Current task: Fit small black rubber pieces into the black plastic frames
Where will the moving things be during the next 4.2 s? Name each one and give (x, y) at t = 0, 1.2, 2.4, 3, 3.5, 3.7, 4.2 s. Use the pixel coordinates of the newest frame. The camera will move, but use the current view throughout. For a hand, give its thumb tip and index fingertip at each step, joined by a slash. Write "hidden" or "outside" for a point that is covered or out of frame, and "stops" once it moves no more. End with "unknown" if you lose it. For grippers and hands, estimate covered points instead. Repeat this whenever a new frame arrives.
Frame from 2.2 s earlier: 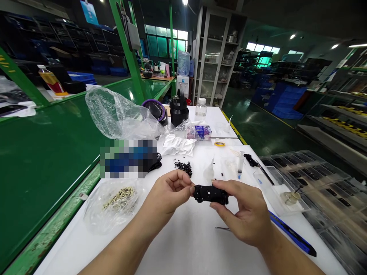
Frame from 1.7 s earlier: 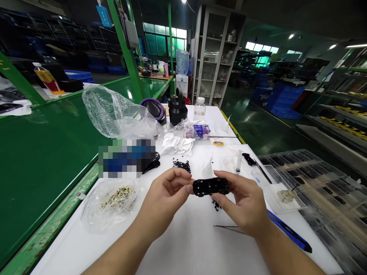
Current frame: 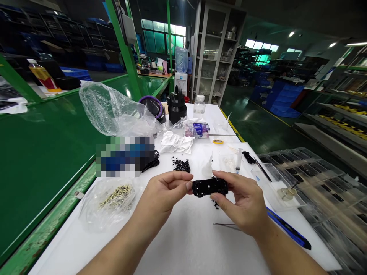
black plastic frame: (210, 187) (210, 184) (208, 192) (200, 218) (219, 237) stops
syringe with blue tip: (239, 160) (239, 160) (239, 160) (236, 159) (235, 211) (231, 208) hidden
left hand: (196, 180)/(193, 178) (193, 184)/(189, 172) (200, 196)/(198, 195) (207, 207)/(204, 204) (227, 230)/(224, 212) (229, 232)/(226, 214) (231, 232)/(227, 215)
right hand: (213, 195)/(212, 175) (213, 192)/(213, 171) (207, 198)/(197, 186) (233, 160)/(236, 151) (285, 172)/(274, 209) (269, 181)/(268, 209) (262, 180)/(263, 208)

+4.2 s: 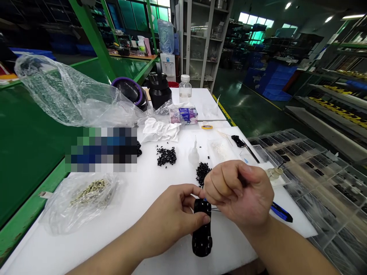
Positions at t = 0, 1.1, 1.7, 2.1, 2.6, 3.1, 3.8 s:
black plastic frame: (202, 227) (196, 216) (192, 210) (199, 217) (199, 219) (199, 216) (175, 187)
syringe with blue tip: hidden (243, 164) (224, 160) hidden hidden hidden (230, 151)
left hand: (212, 220)/(211, 201) (204, 208)/(202, 195) (199, 201)/(197, 188) (205, 209)/(204, 193) (204, 210)/(204, 195) (205, 209)/(206, 194) (180, 184)/(179, 175)
right hand: (242, 164)/(243, 194) (277, 138)/(244, 170) (230, 133)/(225, 147) (262, 148)/(245, 190) (234, 154)/(237, 188) (232, 158)/(234, 188) (237, 130)/(231, 141)

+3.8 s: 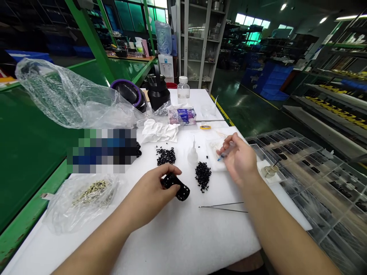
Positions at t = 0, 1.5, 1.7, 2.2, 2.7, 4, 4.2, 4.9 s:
black plastic frame: (175, 186) (180, 187) (176, 194) (178, 193) (177, 194) (178, 193) (179, 192) (180, 190)
right hand: (234, 130)/(229, 140) (183, 198)/(174, 176) (181, 205)/(168, 185) (182, 205)/(169, 188) (181, 205)/(168, 189) (182, 202)/(169, 185) (182, 201)/(170, 185) (184, 199)/(172, 181)

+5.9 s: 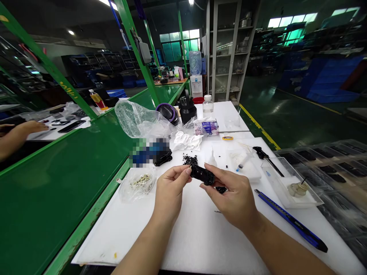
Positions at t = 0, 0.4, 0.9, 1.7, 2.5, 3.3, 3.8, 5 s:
black plastic frame: (202, 174) (202, 175) (202, 175) (202, 180) (203, 183) (204, 181) (203, 181) (205, 185)
small gold metal piece: (190, 168) hidden hidden hidden (189, 181) (190, 180) (189, 180) (193, 188)
left hand: (191, 169)/(191, 167) (192, 170)/(191, 170) (192, 171)/(191, 172) (192, 174)/(188, 177) (193, 180)/(191, 179) (190, 176)/(194, 174) (191, 176)/(193, 176) (192, 183)/(191, 191)
right hand: (205, 185)/(203, 165) (208, 184)/(202, 167) (205, 186)/(201, 169) (204, 190)/(199, 172) (206, 193)/(200, 174) (207, 191)/(202, 174) (208, 192)/(201, 176) (209, 193)/(200, 178)

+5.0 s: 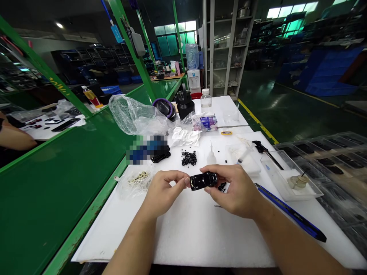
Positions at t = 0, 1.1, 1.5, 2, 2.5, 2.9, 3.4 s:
black plastic frame: (204, 180) (201, 184) (206, 170) (200, 179) (201, 171) (201, 173) (199, 174)
small gold metal piece: (191, 183) (192, 186) (194, 174) hidden hidden hidden hidden
left hand: (190, 178)/(190, 187) (188, 180)/(190, 187) (190, 184)/(191, 164) (202, 188)/(195, 174) (190, 174)/(189, 167) (188, 172)/(188, 169) (197, 183)/(195, 166)
right hand: (207, 188)/(198, 173) (207, 192)/(194, 178) (212, 176)/(205, 162) (205, 183)/(194, 169) (203, 177)/(201, 157) (203, 180)/(200, 159) (203, 182)/(199, 166)

